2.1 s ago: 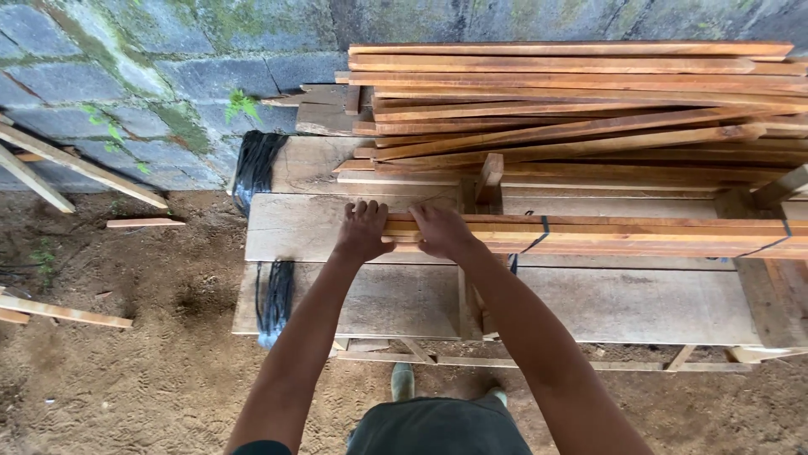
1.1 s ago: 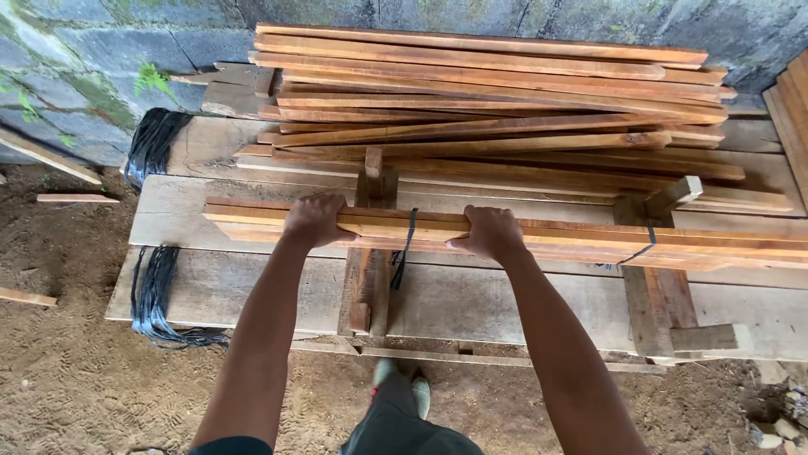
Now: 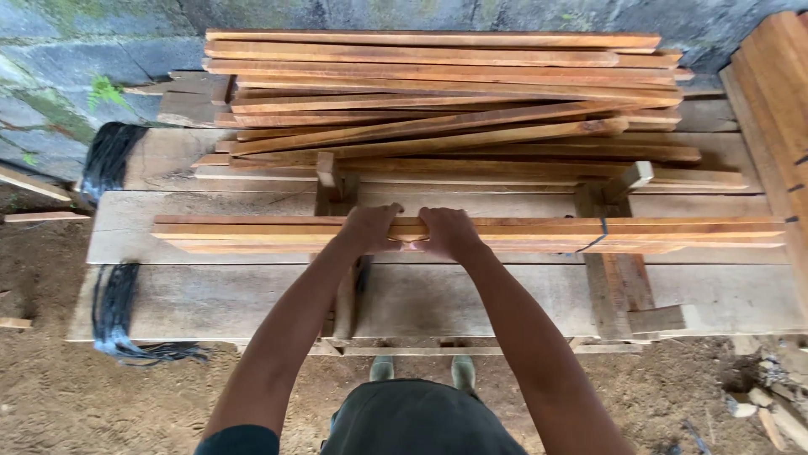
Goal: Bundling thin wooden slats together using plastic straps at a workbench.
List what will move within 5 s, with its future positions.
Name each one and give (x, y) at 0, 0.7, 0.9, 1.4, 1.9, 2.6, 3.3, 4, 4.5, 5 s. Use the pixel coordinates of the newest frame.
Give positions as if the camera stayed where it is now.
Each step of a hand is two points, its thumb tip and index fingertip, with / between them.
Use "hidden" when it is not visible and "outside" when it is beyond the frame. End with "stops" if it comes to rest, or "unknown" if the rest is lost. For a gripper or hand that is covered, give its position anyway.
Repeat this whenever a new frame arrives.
strapped bundle of wooden slats: (470, 234) (474, 234) (476, 233) (477, 237) (476, 257) (470, 236) (469, 237) (462, 232) stops
left hand: (399, 247)/(398, 213) (424, 246)/(413, 225) (427, 248)/(416, 226) (426, 250)/(415, 231) (431, 273)/(415, 249) (420, 246)/(411, 219) (466, 248)/(466, 221) (396, 263)/(418, 215) (396, 250)/(421, 211) (395, 255)/(421, 210)
right hand: (417, 247)/(425, 224) (533, 250)/(537, 225) (533, 250)/(539, 225) (536, 250)/(540, 228) (535, 271)/(541, 249) (525, 253)/(535, 222) (478, 249)/(479, 219) (532, 258)/(520, 210) stops

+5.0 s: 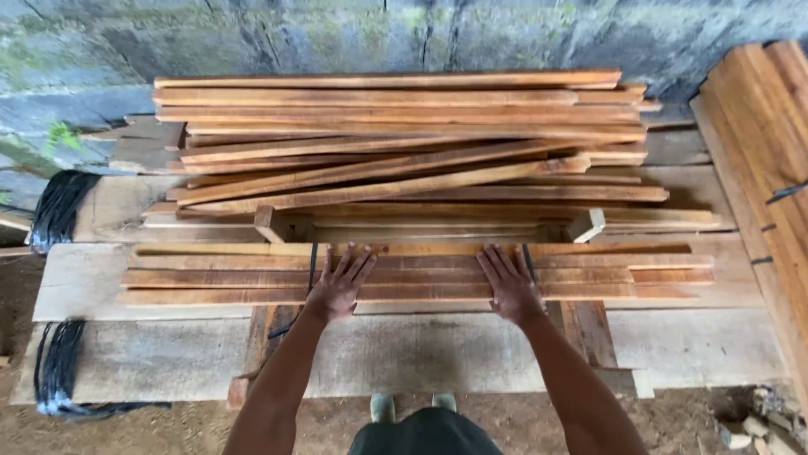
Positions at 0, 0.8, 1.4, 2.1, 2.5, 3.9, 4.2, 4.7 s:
strapped bundle of wooden slats: (420, 274) (420, 272) (423, 267) (418, 269) (429, 269) (423, 273) (426, 279) (423, 303)
left hand: (351, 300)/(375, 256) (354, 297)/(374, 253) (346, 275)/(354, 258) (354, 284)/(351, 253) (415, 283)/(407, 246) (367, 291)/(360, 260) (368, 295)/(361, 264) (369, 323)/(361, 285)
right hand: (495, 300)/(479, 253) (502, 295)/(483, 253) (514, 277)/(506, 255) (493, 290)/(502, 259) (460, 290)/(472, 259) (488, 294)/(500, 263) (489, 300)/(501, 271) (491, 318)/(502, 292)

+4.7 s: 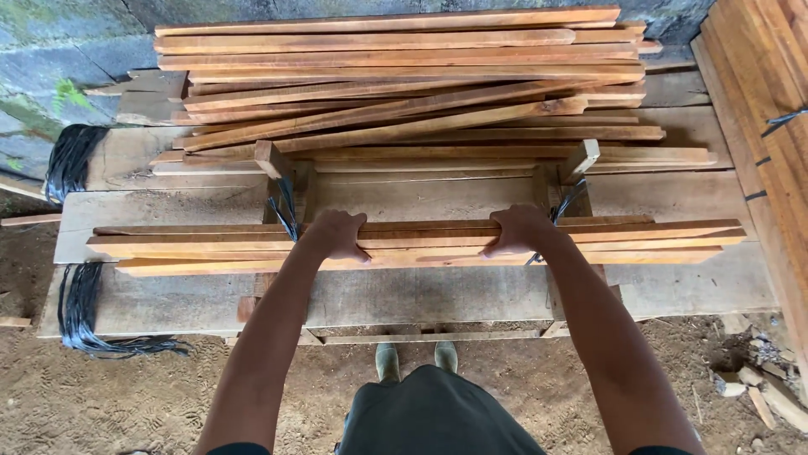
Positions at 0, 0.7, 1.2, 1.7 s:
left hand: (367, 263)/(359, 229) (371, 241)/(368, 212) (375, 213)/(362, 210) (393, 205)/(379, 220)
right hand: (484, 256)/(497, 233) (479, 239)/(497, 206) (468, 220)/(489, 209) (437, 203)/(455, 223)

